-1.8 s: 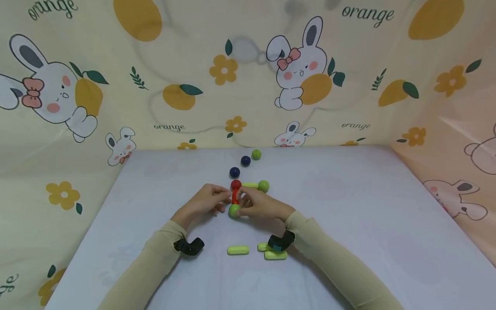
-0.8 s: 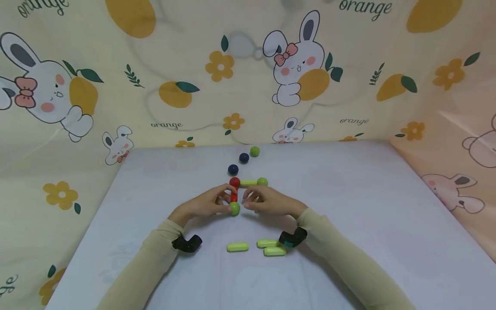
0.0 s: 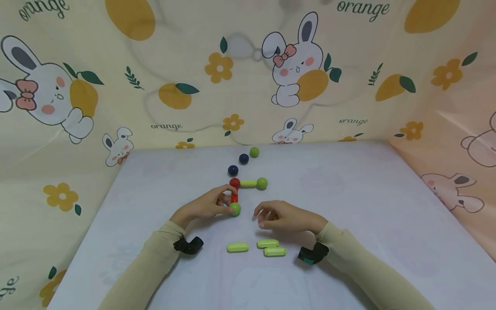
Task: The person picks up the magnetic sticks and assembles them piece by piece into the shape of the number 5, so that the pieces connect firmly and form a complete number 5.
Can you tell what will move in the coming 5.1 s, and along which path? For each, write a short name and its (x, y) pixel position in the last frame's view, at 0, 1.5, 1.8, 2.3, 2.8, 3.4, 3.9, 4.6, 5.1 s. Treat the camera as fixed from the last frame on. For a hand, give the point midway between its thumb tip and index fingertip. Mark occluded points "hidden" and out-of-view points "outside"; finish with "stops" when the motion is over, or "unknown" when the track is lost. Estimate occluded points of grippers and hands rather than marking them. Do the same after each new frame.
light green magnetic stick: (268, 244) (267, 235) (266, 229) (263, 215) (255, 207) (254, 208) (251, 208) stops
right hand: (261, 222) (271, 236) (270, 230) (268, 215) (260, 208) (257, 208) stops

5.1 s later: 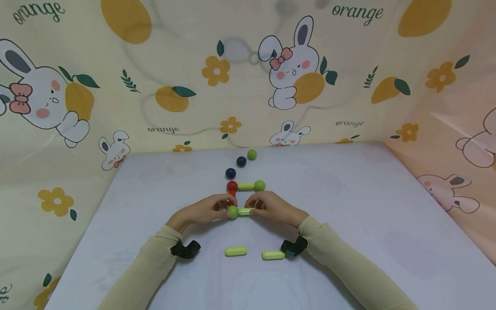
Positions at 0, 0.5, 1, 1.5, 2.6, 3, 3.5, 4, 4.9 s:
green magnetic ball: (252, 155) (252, 155) (252, 155) (252, 155) (252, 155) (252, 155) (252, 155) (253, 157) (263, 163)
right hand: (252, 210) (253, 210) (256, 204) (258, 201) (265, 173) (261, 163) (258, 154) (255, 158) (263, 162)

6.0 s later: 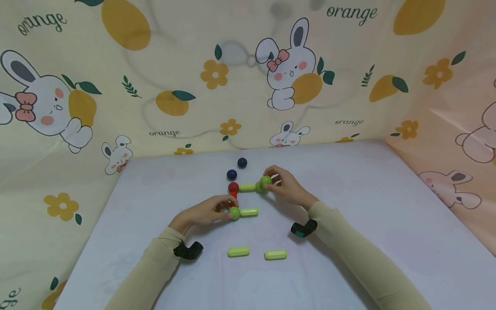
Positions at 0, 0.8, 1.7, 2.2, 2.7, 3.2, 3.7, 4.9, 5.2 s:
green magnetic ball: (266, 182) (268, 189) (266, 207) stops
right hand: (268, 181) (271, 190) (269, 207) stops

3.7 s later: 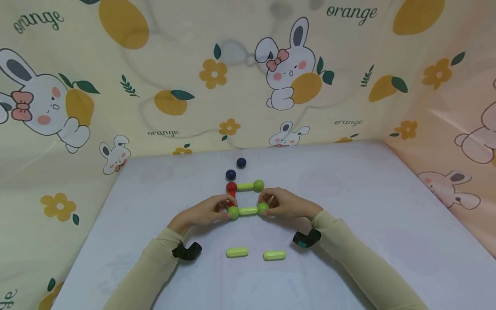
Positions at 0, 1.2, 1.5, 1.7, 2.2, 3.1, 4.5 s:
right hand: (265, 209) (266, 210) (266, 210) (265, 209) (269, 201) (270, 238) (274, 255)

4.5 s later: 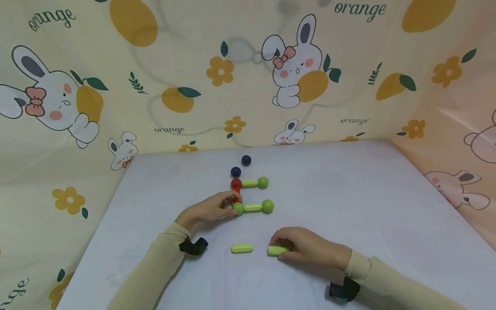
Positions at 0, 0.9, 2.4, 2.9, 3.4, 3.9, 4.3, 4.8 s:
light green magnetic stick: (278, 251) (276, 239) (276, 226) (276, 224) (275, 223) (273, 221) stops
right hand: (279, 252) (279, 237) (280, 224) (280, 223) (280, 221) (278, 219) stops

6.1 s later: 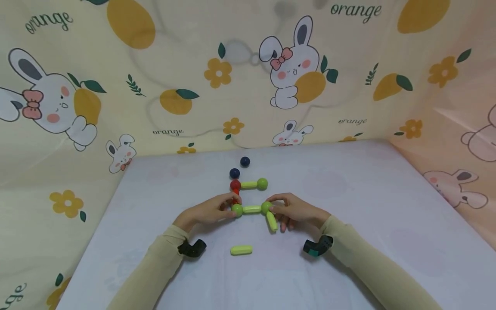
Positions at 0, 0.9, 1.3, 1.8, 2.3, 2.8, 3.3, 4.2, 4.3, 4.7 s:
dark blue magnetic ball: (235, 174) (235, 174) (234, 173) (227, 176) (219, 175) (227, 176) (237, 181) (247, 190) (249, 192) (254, 196)
left hand: (244, 210) (236, 175) (241, 170) (234, 173) (227, 173) (235, 175) (246, 180) (256, 190) (257, 191) (262, 194)

